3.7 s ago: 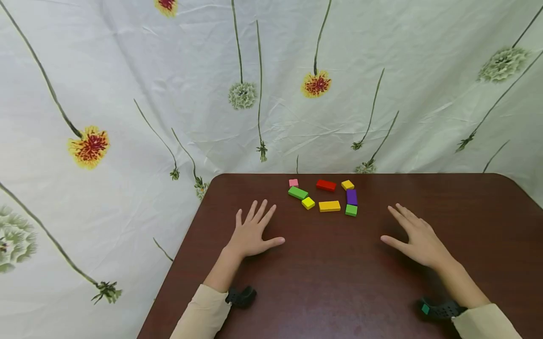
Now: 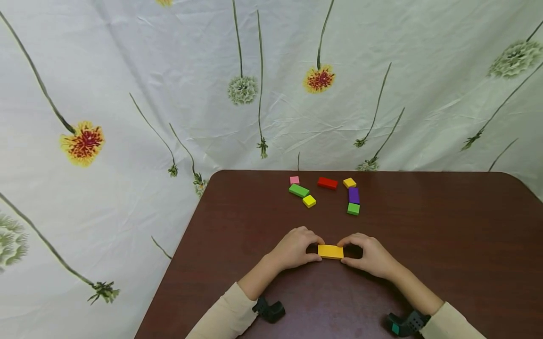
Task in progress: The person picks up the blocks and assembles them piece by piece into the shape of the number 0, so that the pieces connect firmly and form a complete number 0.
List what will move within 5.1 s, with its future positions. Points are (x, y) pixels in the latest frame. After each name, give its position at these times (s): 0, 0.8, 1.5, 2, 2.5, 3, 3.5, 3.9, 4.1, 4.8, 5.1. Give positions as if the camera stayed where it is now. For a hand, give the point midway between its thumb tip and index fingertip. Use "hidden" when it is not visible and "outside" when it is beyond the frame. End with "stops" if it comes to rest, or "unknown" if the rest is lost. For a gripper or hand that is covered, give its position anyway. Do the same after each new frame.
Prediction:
small green square block: (354, 209) (354, 209) (353, 208) (353, 208) (354, 210) (354, 213) (351, 228) (349, 237) (347, 241) stops
right hand: (328, 253) (341, 224) (345, 207) (345, 208) (346, 209) (345, 213) (343, 229) (340, 238) (338, 241) (336, 244) (331, 246)

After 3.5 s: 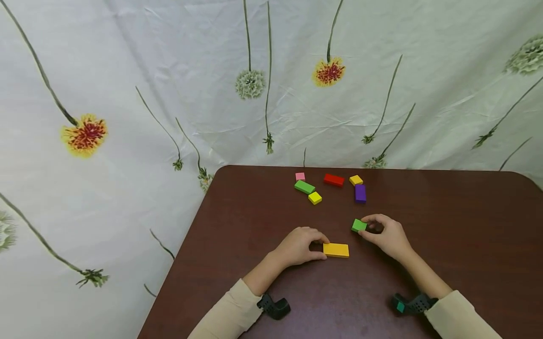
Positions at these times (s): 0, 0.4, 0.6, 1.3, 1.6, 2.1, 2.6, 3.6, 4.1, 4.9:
small green square block: (359, 226) (357, 235) (355, 239) (354, 241) stops
small bright yellow square block: (315, 198) (315, 198) (315, 198) (315, 198) (315, 198) (315, 198) (315, 198) (316, 198) (318, 210) (312, 232)
right hand: (350, 226) (347, 236) (345, 239) (343, 242) (338, 243) (335, 247) stops

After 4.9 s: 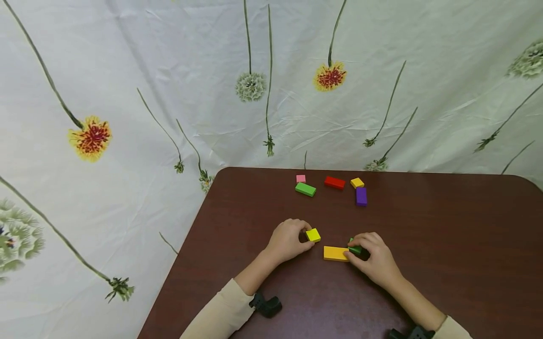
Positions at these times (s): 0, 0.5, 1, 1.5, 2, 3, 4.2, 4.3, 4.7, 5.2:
small bright yellow square block: (313, 235) (315, 242) (316, 243) stops
long purple block: (361, 196) (361, 196) (361, 196) (361, 196) (361, 196) (361, 196) (361, 197) (361, 198) (361, 202) (357, 214)
left hand: (301, 237) (303, 243) (305, 245) (312, 246) stops
right hand: (335, 251) (335, 251) (335, 251) (335, 251) (335, 251) (352, 201) (351, 196) (352, 197) (350, 202) (347, 215)

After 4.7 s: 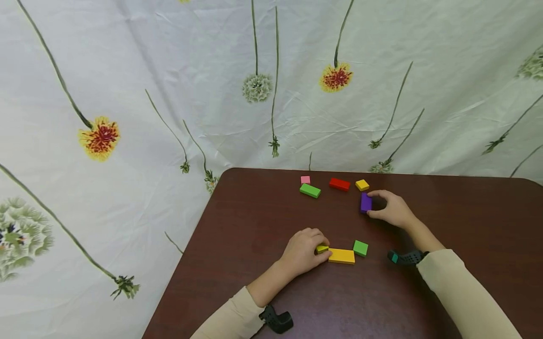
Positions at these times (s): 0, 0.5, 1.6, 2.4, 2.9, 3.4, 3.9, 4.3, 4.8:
long purple block: (367, 203) (363, 215) (359, 228) stops
left hand: (319, 249) (319, 249) (318, 249) (318, 249) (319, 249) (319, 249) (318, 246) (308, 212) (300, 191)
right hand: (356, 204) (353, 216) (349, 229) (351, 227) (347, 238) stops

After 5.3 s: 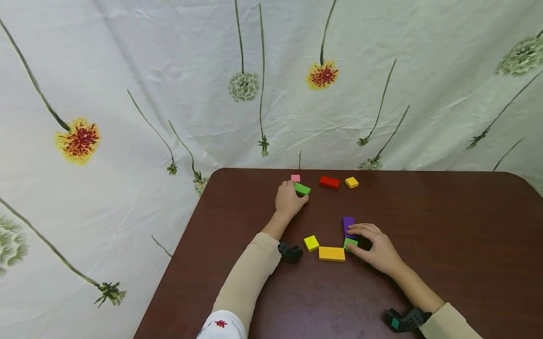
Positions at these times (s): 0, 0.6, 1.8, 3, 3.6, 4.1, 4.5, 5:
long green block: (301, 189) (311, 197) (309, 220) (308, 225) stops
left hand: (290, 190) (299, 197) (298, 220) (294, 226) (302, 232) stops
right hand: (335, 239) (335, 239) (336, 240) (335, 239) (335, 240) (335, 240) (336, 235) (340, 196)

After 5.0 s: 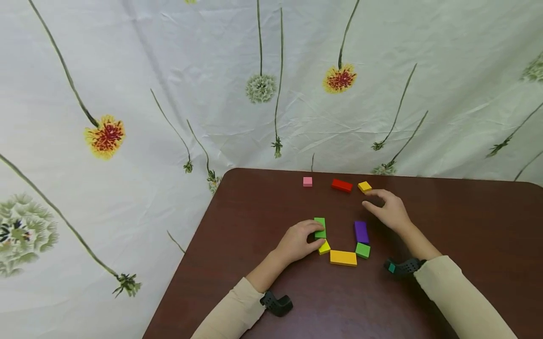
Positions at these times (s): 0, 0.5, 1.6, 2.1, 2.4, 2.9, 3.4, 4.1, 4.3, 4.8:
small golden yellow square block: (365, 186) (364, 186) (358, 197) (355, 210) (355, 213) (354, 214) (354, 216) (355, 215) (354, 215) hidden
right hand: (354, 199) (354, 186) (347, 197) (344, 209) (344, 212) (345, 211) (345, 212) (347, 217) (347, 219) unknown

